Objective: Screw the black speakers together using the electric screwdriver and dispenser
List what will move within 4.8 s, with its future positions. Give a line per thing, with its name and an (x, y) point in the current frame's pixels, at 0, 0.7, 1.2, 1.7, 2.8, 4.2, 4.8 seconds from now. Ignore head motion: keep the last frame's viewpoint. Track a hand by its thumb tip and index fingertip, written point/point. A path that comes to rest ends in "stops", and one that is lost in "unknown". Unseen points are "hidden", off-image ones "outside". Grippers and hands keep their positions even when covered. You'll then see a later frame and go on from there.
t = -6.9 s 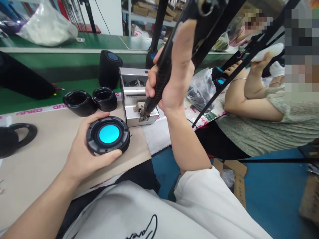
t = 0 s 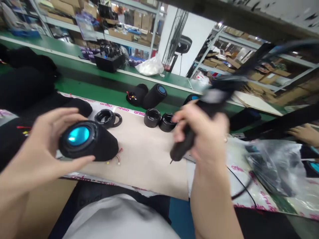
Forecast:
black electric screwdriver: (202, 119) (114, 122) (122, 141) (157, 152) (189, 151) (205, 172) (203, 176)
black cylindrical speaker with blue end: (89, 141) (79, 166) (76, 167) (109, 147) (114, 145) (135, 164) (144, 160)
black plastic ring: (104, 117) (113, 111) (128, 125) (167, 138) (166, 138) (174, 152) (170, 157)
black plastic ring: (115, 120) (118, 127) (120, 130) (159, 145) (157, 147) (157, 147) hidden
left hand: (95, 154)/(74, 104) (90, 175)/(71, 144) (92, 177)/(61, 144) (121, 161)/(96, 124) (127, 159)/(103, 123) (128, 189)/(151, 139) (145, 180)/(153, 143)
right hand: (184, 106)/(187, 115) (115, 133)/(110, 122) (127, 151)/(126, 145) (161, 159)/(154, 149) (176, 149)/(180, 135) (176, 161)/(193, 153) (169, 174)/(186, 162)

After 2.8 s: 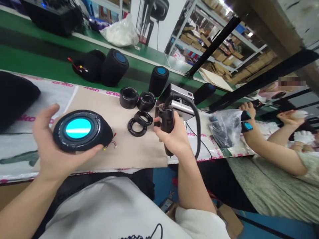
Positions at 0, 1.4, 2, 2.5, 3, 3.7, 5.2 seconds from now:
black electric screwdriver: (167, 126) (180, 141) (179, 145) (165, 150) (156, 147) (150, 139) (143, 145)
black cylindrical speaker with blue end: (82, 131) (112, 148) (122, 142) (119, 141) (121, 141) (122, 141) (119, 144)
black plastic ring: (145, 117) (150, 127) (147, 134) (132, 138) (121, 142) (122, 141) (117, 144)
left hand: (104, 145)/(55, 105) (108, 173)/(127, 119) (126, 160)/(130, 123) (128, 160)/(129, 123) (130, 164)/(126, 118) (133, 164)/(127, 122) (132, 165)/(127, 123)
right hand: (155, 127)/(158, 113) (154, 136)/(170, 127) (147, 150)/(164, 135) (142, 156)/(150, 138) (131, 162)/(137, 133) (122, 161)/(130, 122) (122, 162)/(128, 125)

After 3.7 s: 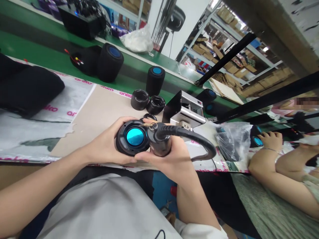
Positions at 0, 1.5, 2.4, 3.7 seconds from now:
black electric screwdriver: (160, 139) (153, 144) (159, 138) (276, 152)
left hand: (140, 161)/(139, 122) (140, 162)/(139, 122) (139, 161)/(141, 123) (140, 154)/(137, 123)
right hand: (132, 156)/(143, 121) (132, 157)/(141, 124) (138, 158)/(142, 126) outside/(261, 135)

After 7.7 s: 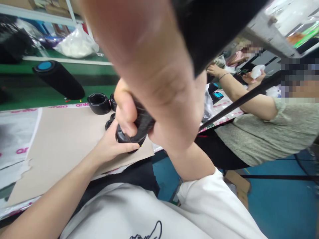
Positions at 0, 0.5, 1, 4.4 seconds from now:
black electric screwdriver: hidden hidden (177, 65) (195, 140)
black cylindrical speaker with blue end: (129, 135) (128, 135) (127, 135) (37, 83)
black plastic ring: (129, 136) (128, 135) (127, 135) (17, 70)

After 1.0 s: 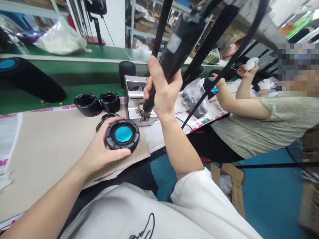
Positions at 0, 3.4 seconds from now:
black electric screwdriver: (169, 60) (192, 137)
black cylindrical speaker with blue end: (122, 136) (19, 84)
black plastic ring: (122, 135) outside
left hand: (132, 148)/(123, 119) (5, 68)/outside
right hand: (157, 48)/(156, 69) (190, 129)/(182, 132)

